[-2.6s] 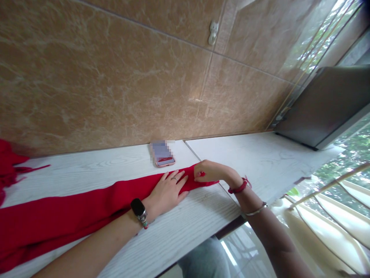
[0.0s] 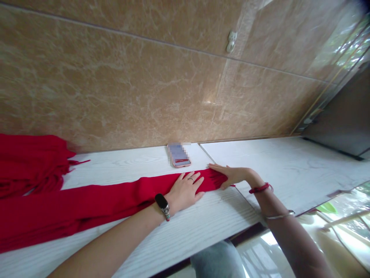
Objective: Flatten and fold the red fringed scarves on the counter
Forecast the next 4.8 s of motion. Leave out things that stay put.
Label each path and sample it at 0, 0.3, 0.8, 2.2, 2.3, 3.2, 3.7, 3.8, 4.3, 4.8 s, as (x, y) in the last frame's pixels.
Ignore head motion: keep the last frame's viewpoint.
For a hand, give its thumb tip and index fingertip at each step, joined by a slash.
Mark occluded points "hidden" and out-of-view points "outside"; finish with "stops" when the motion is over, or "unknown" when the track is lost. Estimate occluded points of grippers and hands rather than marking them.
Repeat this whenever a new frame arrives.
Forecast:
long red fringed scarf: (124, 198) (125, 197) (128, 195) (130, 195) (130, 194) (145, 197) (142, 201) (141, 200) (143, 199) (145, 200)
left hand: (204, 193)/(204, 179) (204, 192)/(204, 179) (203, 192)/(203, 178) (205, 193)/(204, 177) (206, 193)/(204, 177) (64, 213)/(72, 193) (52, 237)/(64, 202) (51, 243)/(63, 203) (40, 246)/(59, 208) (79, 230)/(98, 208)
right hand: (220, 190)/(208, 165) (205, 175)/(199, 163) (215, 163)/(209, 161) (235, 181)/(235, 185) (235, 180)/(235, 184) (154, 201)/(146, 183) (158, 210)/(146, 192) (159, 211)/(146, 193) (160, 210)/(147, 198) (168, 198)/(150, 198)

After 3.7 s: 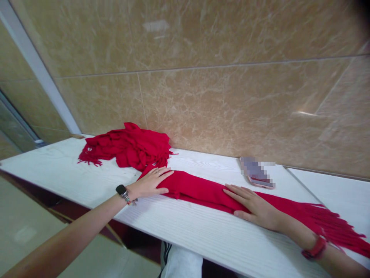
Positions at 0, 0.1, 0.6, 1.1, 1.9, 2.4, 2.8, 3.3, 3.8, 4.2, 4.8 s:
left hand: (168, 189)/(173, 173) (167, 193)/(173, 173) (163, 191)/(171, 175) (181, 193)/(190, 185) (182, 195)/(195, 190) (183, 188)/(202, 189) (184, 192)/(203, 191) (183, 191)/(202, 190) (196, 202)/(207, 191) (210, 203)/(214, 189) (207, 200)/(215, 190)
right hand: (234, 212)/(223, 191) (235, 213)/(223, 191) (236, 212)/(225, 196) (246, 206)/(228, 197) (254, 215)/(235, 206) (258, 216)/(240, 205) (257, 217)/(238, 208) (258, 218)/(239, 207) (257, 226)/(239, 207) (270, 235)/(253, 205) (243, 207)/(236, 189)

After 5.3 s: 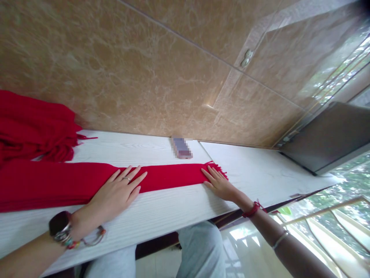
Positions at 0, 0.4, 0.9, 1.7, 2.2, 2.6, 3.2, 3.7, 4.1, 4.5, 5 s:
long red fringed scarf: (150, 178) (149, 178) (151, 178) (151, 178) (150, 178) (150, 179) (150, 179) (151, 179) (149, 179) (143, 181) (149, 179)
left hand: (138, 189)/(146, 175) (138, 188)/(146, 175) (139, 189)/(146, 176) (138, 188)/(146, 176) (138, 189)/(145, 175) (138, 189)/(146, 176) (138, 189)/(146, 175) (139, 189)/(146, 175) (138, 188)/(146, 176) (138, 189)/(144, 175) (147, 192)/(148, 174)
right hand: (204, 182)/(201, 170) (182, 180)/(177, 166) (189, 183)/(184, 173) (219, 177)/(206, 170) (174, 185)/(170, 166) (204, 176)/(199, 167) (212, 187)/(203, 163) (224, 180)/(214, 169) (196, 169)/(189, 161) (156, 184)/(150, 172) (174, 180)/(169, 167)

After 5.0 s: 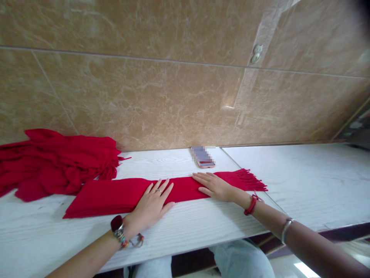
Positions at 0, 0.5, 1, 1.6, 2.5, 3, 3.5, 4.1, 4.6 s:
long red fringed scarf: (175, 190) (194, 186) (187, 187) (179, 189) (175, 191) stops
left hand: (174, 203)/(173, 185) (198, 197)/(196, 181) (152, 191)/(156, 177) (131, 193)/(132, 168) (127, 188)/(129, 164) (132, 199)/(128, 165) (127, 183)/(105, 157) (130, 185)/(111, 158) unknown
right hand: (199, 190)/(192, 177) (229, 183)/(221, 172) (207, 183)/(199, 170) (183, 194)/(174, 182) stops

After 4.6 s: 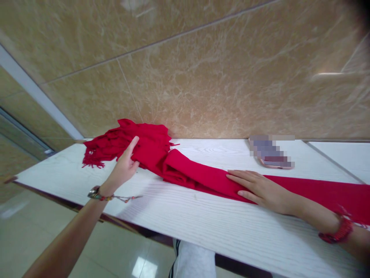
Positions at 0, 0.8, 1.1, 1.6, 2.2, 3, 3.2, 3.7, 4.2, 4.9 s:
long red fringed scarf: (223, 184) (218, 186) (217, 187) (216, 184) (217, 183) (216, 183) (217, 183) (218, 184) (216, 186) (213, 186)
right hand: (238, 193)/(225, 177) (246, 198)/(231, 181) (251, 196)/(236, 179) (188, 201)/(177, 189) (194, 194)/(178, 192) (196, 195)/(178, 191) (197, 195)/(178, 192) (187, 202)/(177, 192) (150, 191)/(152, 176) (121, 186)/(130, 172)

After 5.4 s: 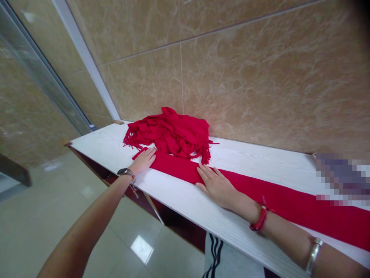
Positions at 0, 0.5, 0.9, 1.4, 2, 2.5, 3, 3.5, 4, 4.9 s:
long red fringed scarf: (269, 197) (276, 198) (263, 193) (271, 194) (278, 193) (268, 188) (278, 193) (284, 198) (275, 196) (270, 195)
left hand: (155, 156)/(157, 150) (188, 169)/(191, 157) (190, 173)/(195, 164) (259, 194)/(259, 181) (330, 213)/(328, 196) (361, 227)/(357, 209) (360, 240)/(350, 210) (283, 193)/(281, 180) (260, 178)/(253, 178) (262, 180)/(256, 177)
right hand: (196, 184)/(197, 169) (195, 179)/(198, 165) (275, 200)/(270, 183) (285, 202)/(282, 183) outside outside outside/(349, 195) (343, 209)/(319, 190) (362, 211)/(338, 197) outside/(368, 209)

